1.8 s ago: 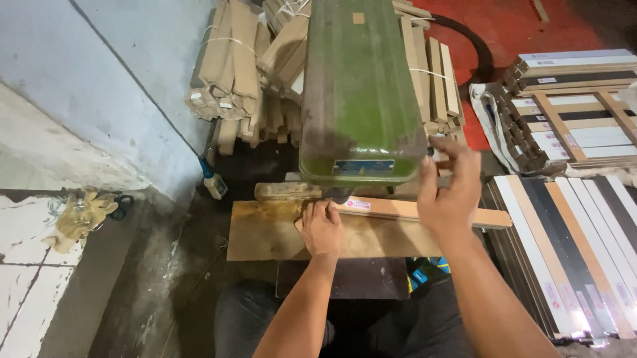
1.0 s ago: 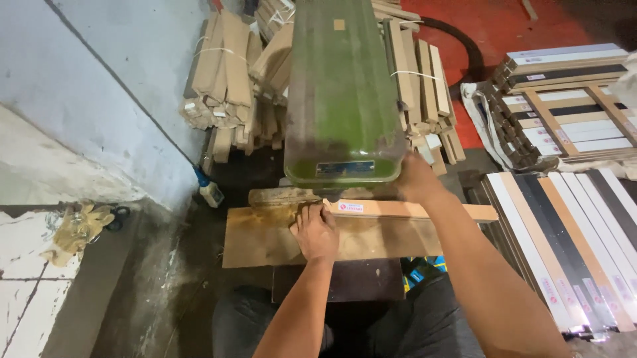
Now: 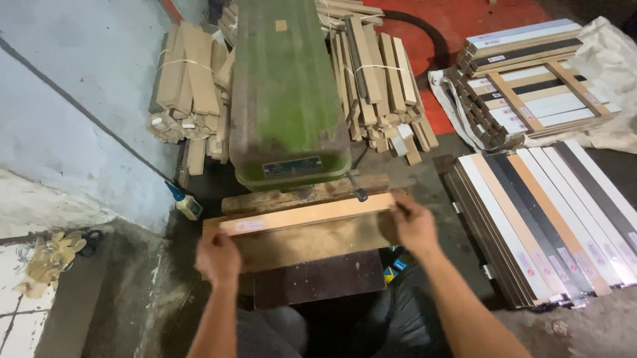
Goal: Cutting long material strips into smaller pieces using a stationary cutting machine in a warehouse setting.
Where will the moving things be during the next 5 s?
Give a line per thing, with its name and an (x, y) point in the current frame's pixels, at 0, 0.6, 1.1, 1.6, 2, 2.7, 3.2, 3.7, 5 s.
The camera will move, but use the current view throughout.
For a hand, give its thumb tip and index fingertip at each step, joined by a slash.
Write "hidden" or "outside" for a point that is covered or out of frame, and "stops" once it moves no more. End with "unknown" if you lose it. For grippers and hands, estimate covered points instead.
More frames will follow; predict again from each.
stacked pair of tan wooden strips with a label: (307, 214) (271, 213) (271, 212) (270, 213) (268, 210) (268, 215) stops
machine feed handle with black knobs: (359, 191) (359, 191) (359, 191) (359, 191) (368, 166) (348, 184) (362, 163) (363, 138) (363, 194)
left hand: (221, 235)/(223, 231) (185, 229)/(183, 230) (281, 222)/(278, 210) (294, 231)/(292, 210) (291, 231)/(290, 210) (295, 231)/(293, 208) (298, 230)/(297, 209) (298, 229)/(297, 209) (192, 225)/(185, 225)
right hand: (392, 211)/(392, 201) (350, 206)/(354, 200) (365, 202)/(366, 204) (351, 184)/(353, 191) (339, 102)/(337, 105) (366, 192)/(361, 180) (368, 162)/(364, 152) (351, 113)/(352, 100) (350, 203)/(352, 207)

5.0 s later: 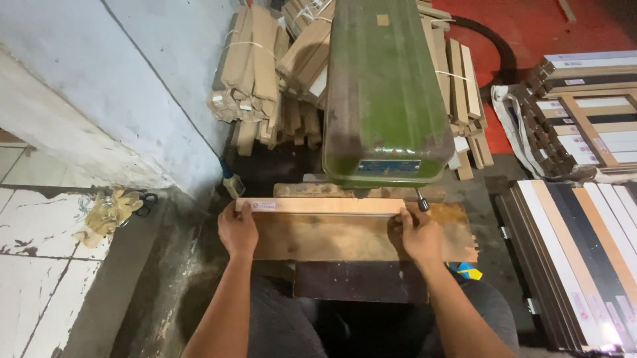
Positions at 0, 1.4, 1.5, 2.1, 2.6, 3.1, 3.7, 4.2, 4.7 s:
stacked pair of tan wooden strips with a label: (320, 206) (286, 205) stops
machine feed handle with black knobs: (422, 202) (422, 202) (421, 203) (448, 176) (457, 145) (440, 188) (444, 185) (457, 142) (447, 176)
left hand: (243, 204)/(234, 203) (346, 219)/(345, 204) stops
right hand: (402, 208)/(402, 213) (436, 199)/(427, 207) (426, 207)/(424, 211) (412, 113)/(402, 112) (458, 149)/(452, 133) (448, 202)/(443, 189) (445, 194)/(444, 186) (452, 126)/(451, 124) (430, 168)/(427, 158)

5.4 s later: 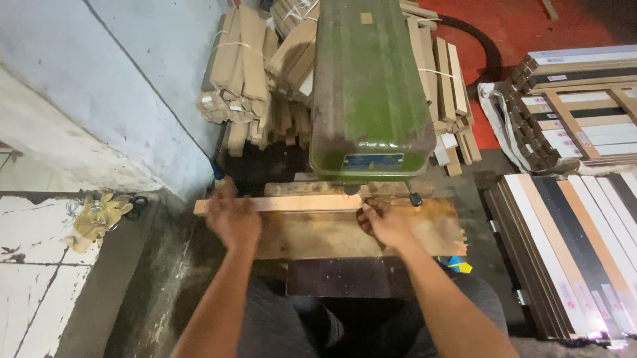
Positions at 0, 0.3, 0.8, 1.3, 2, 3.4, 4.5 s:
stacked pair of tan wooden strips with a label: (279, 204) (280, 204) (356, 219) (407, 209) (406, 204) stops
machine feed handle with black knobs: (414, 197) (414, 197) (414, 197) (414, 197) (416, 198) (417, 201) (430, 195)
left hand: (247, 201)/(235, 187) (221, 201)/(201, 197) (294, 228)/(277, 209) (339, 218)/(332, 203) (341, 214)/(334, 200) (336, 210)/(331, 200) (333, 208)/(330, 205)
right hand: (364, 206)/(366, 206) (356, 205)/(360, 206) (439, 215)/(441, 221) (486, 210)/(494, 211) (420, 201)/(418, 197) (405, 215)/(414, 217) (405, 194)/(408, 195)

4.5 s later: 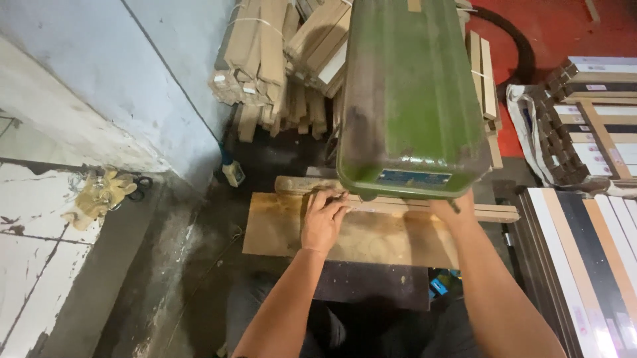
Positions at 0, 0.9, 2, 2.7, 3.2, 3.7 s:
stacked pair of tan wooden strips with a label: (426, 209) (412, 211) (308, 202) stops
machine feed handle with black knobs: (454, 204) (438, 208) (438, 208) (438, 208) (450, 201) (437, 211)
left hand: (347, 207)/(344, 203) (346, 212)/(342, 198) (357, 218)/(352, 195) (355, 213)/(353, 197) stops
right hand: (427, 200)/(429, 200) (501, 229)/(495, 210) (379, 219)/(395, 208) (461, 208)/(443, 211) (432, 198)/(437, 216) (442, 207)/(434, 217)

